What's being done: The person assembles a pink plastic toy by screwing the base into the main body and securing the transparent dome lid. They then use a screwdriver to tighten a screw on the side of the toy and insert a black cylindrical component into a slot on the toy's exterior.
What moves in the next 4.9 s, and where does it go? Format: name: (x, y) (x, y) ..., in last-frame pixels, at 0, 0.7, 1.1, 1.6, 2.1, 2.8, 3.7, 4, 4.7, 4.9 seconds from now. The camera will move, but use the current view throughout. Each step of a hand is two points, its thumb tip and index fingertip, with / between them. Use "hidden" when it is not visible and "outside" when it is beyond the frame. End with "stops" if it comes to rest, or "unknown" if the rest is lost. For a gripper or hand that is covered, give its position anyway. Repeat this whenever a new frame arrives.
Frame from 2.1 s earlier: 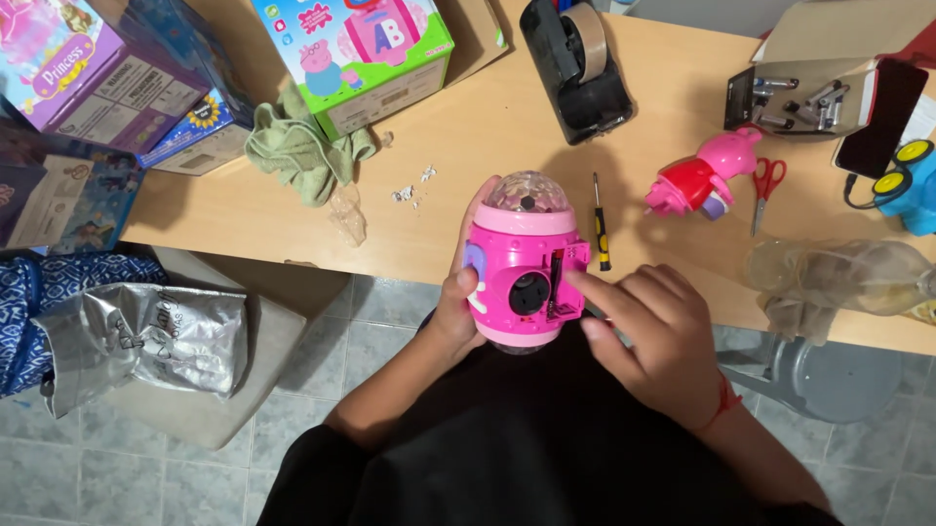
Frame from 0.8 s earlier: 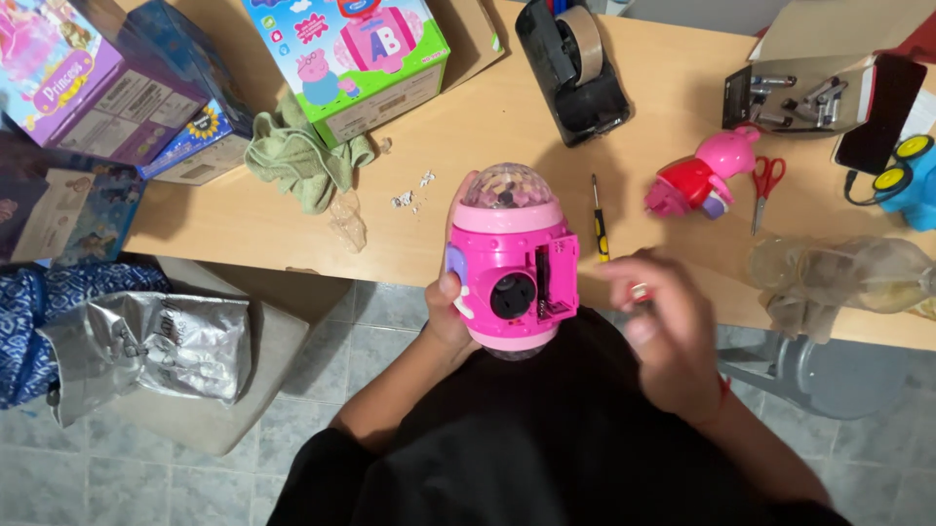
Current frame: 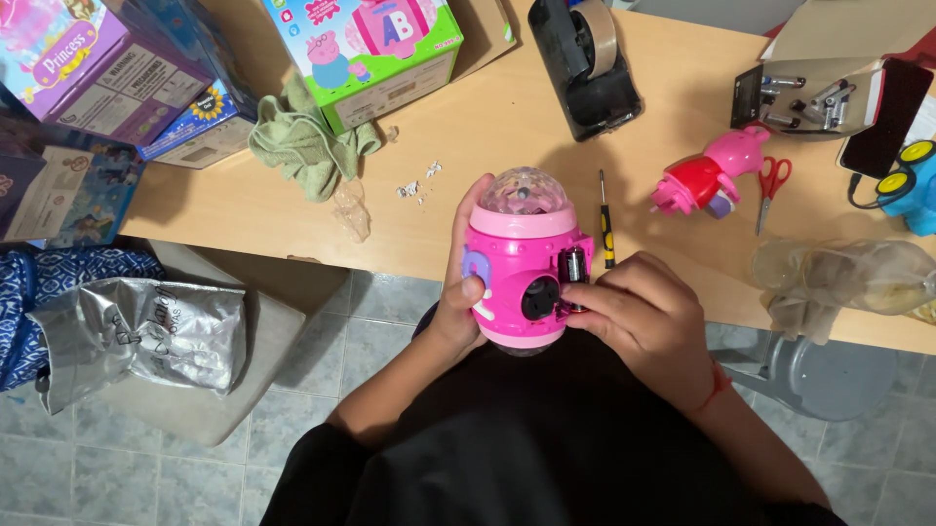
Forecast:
pink barrel toy with clear domes: (522, 264) (513, 267) (522, 271) (507, 264) (520, 243) (508, 251) (514, 253) (516, 246) (523, 234) (523, 235)
silver and black battery: hidden hidden hidden hidden (606, 224) (547, 247) (556, 254) (562, 245) (560, 238) (559, 236)
black battery with orange end: (575, 275) (558, 274) (563, 277) (548, 265) (563, 244) hidden hidden hidden hidden hidden
black battery: (550, 273) (545, 275) (551, 279) (534, 266) (549, 245) hidden hidden hidden hidden hidden
left hand: (473, 285)/(485, 178) (462, 255)/(496, 185) (481, 275)/(524, 226) (461, 264)/(518, 233) (464, 243)/(501, 200) (454, 245)/(473, 170) (472, 266)/(475, 175) (486, 265)/(471, 173) (510, 259)/(481, 164) (508, 262)/(480, 165)
right hand: (567, 314)/(572, 277) (705, 186)/(696, 170) (807, 111)/(785, 94) (804, 124)/(802, 108) (621, 229)/(646, 177) (540, 245)/(553, 210) (558, 288)/(574, 212) (536, 294)/(550, 200) (545, 283)/(554, 196) (554, 283)/(559, 198)

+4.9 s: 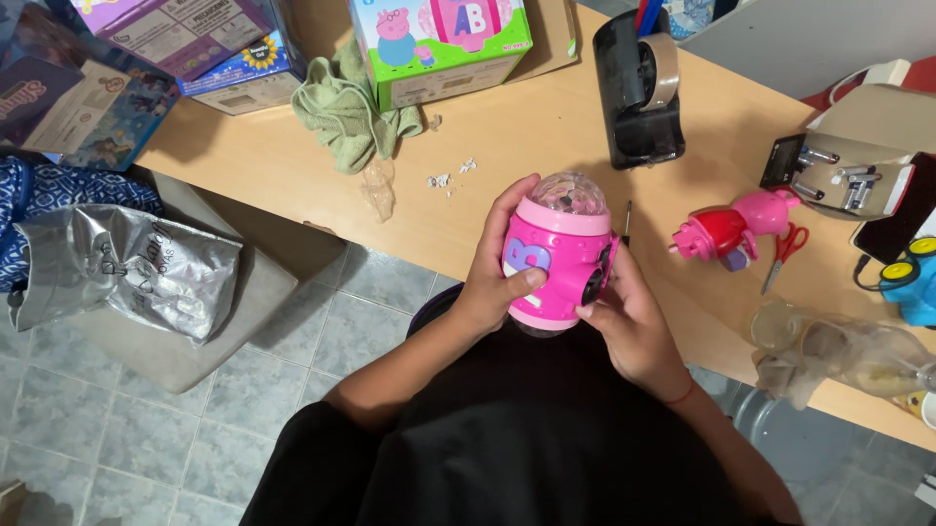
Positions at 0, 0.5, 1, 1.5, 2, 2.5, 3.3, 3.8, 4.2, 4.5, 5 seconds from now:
pink barrel toy with clear domes: (557, 256) (546, 252) (549, 261) (545, 260) (563, 287) (610, 339) (654, 369) (669, 341) (646, 311) (648, 305) (656, 317)
silver and black battery: (593, 264) (592, 259) (590, 264) (587, 269) (587, 297) hidden hidden (688, 336) (662, 304) (668, 301) (734, 338)
black battery with orange end: hidden hidden hidden hidden (609, 303) (657, 338) (734, 393) (824, 196) hidden hidden hidden
left hand: (543, 280)/(529, 178) (526, 263)/(521, 173) (536, 285)/(523, 183) (519, 249)/(529, 184) (534, 243)/(573, 257) (579, 280)/(624, 319) (638, 298)/(688, 323) (657, 290)/(702, 302) (611, 273)/(654, 266) (614, 287)/(635, 249) (632, 312)/(622, 239)
right hand: (576, 307)/(596, 225) (579, 300)/(591, 224) (565, 316)/(585, 229) (604, 300)/(621, 267) (614, 335)/(604, 333) (671, 381)/(677, 365) (734, 417)/(738, 394) (844, 206)/(832, 206) (781, 291)/(776, 289) (763, 319)/(751, 315) (742, 335)/(741, 331)

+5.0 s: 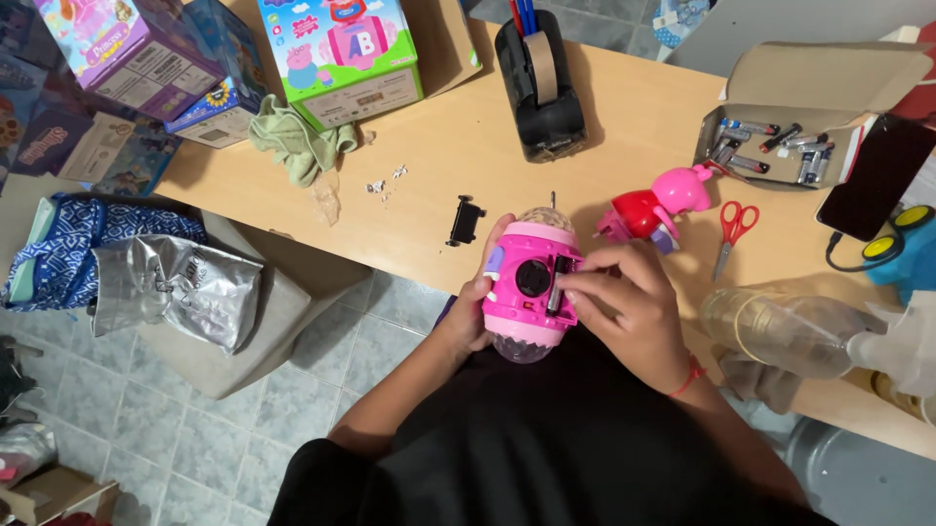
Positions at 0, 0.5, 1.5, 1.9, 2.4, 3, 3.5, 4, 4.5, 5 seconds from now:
pink barrel toy with clear domes: (532, 286) (536, 283) (525, 274) (520, 272) (535, 273) (517, 261) (530, 259) (534, 258) (535, 262) (601, 271)
silver and black battery: (557, 288) (572, 291) (664, 205) (729, 153) hidden hidden hidden hidden hidden hidden
Peppa Pig figure in red dress: (657, 206) (657, 206) (657, 206) (643, 209) (616, 213) stops
left hand: (488, 276)/(508, 217) (502, 303)/(507, 213) (478, 278)/(490, 203) (471, 266)/(495, 205) (495, 288)/(495, 205) (495, 285)/(472, 202) (511, 291)/(478, 198) (513, 290)/(483, 196) (516, 288)/(491, 196) (598, 336)/(581, 200)
right hand: (568, 286)/(560, 280) (590, 274)/(582, 263) (689, 207)/(694, 211) (737, 163)/(754, 170) (584, 271)/(571, 257) (585, 258)/(584, 243) (588, 276)/(595, 244) (584, 294)/(578, 257) (598, 310)/(593, 243) (670, 206)/(623, 180)

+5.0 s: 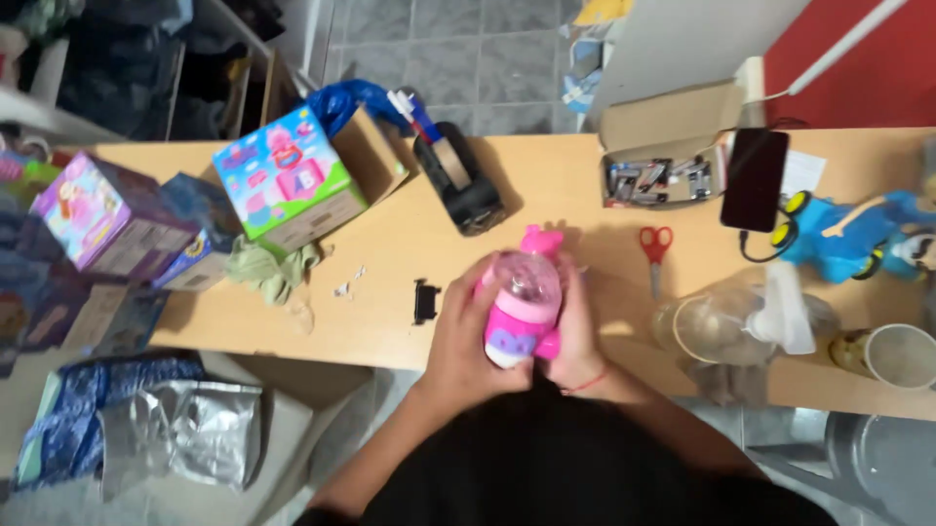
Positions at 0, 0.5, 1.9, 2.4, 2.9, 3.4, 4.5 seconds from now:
pink barrel toy with clear domes: (522, 310) (530, 300) (443, 325) (465, 322) (465, 333) (477, 339) (461, 325)
red-handled scissors: (655, 256) (655, 256) (644, 256) (546, 318) (512, 334) (530, 335) (600, 318)
black battery: hidden hidden (462, 326) (483, 320) (492, 334) (512, 343) hidden
left hand: (524, 366)/(481, 255) (535, 351)/(524, 267) (399, 336)/(447, 306) (418, 331)/(468, 301) (423, 348)/(440, 269) (442, 357)/(450, 272) (429, 307)/(457, 308)
right hand: (569, 243)/(528, 231) (567, 256)/(541, 249) (652, 255)/(662, 243) (576, 312)/(604, 306) (528, 327)/(559, 326) (561, 334)/(570, 319) (611, 285)/(618, 265)

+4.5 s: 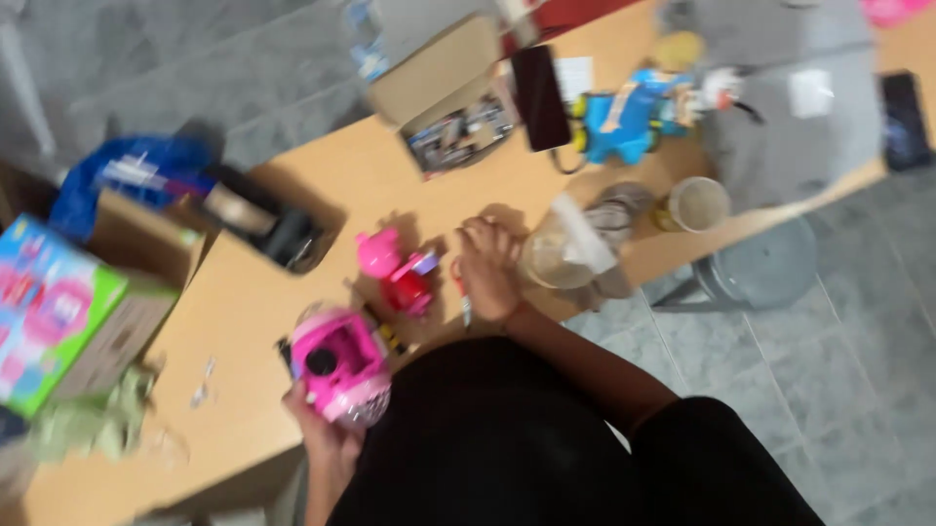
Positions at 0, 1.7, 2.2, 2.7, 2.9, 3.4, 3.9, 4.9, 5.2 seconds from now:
pink barrel toy with clear domes: (341, 368) (231, 485) (184, 453) (126, 468) (97, 480) outside outside outside outside
black battery cover with wheels: (285, 354) (285, 354) (285, 339) outside outside (34, 506) outside outside outside
left hand: (296, 372)/(329, 353) (189, 516)/(221, 466) (139, 476)/(158, 420) (71, 486)/(106, 422) (40, 504)/(74, 426) outside outside outside outside
right hand: (460, 255)/(457, 234) (348, 280)/(351, 269) (288, 339)/(268, 309) outside outside (42, 515)/(59, 518) outside outside/(16, 515) outside/(37, 495)

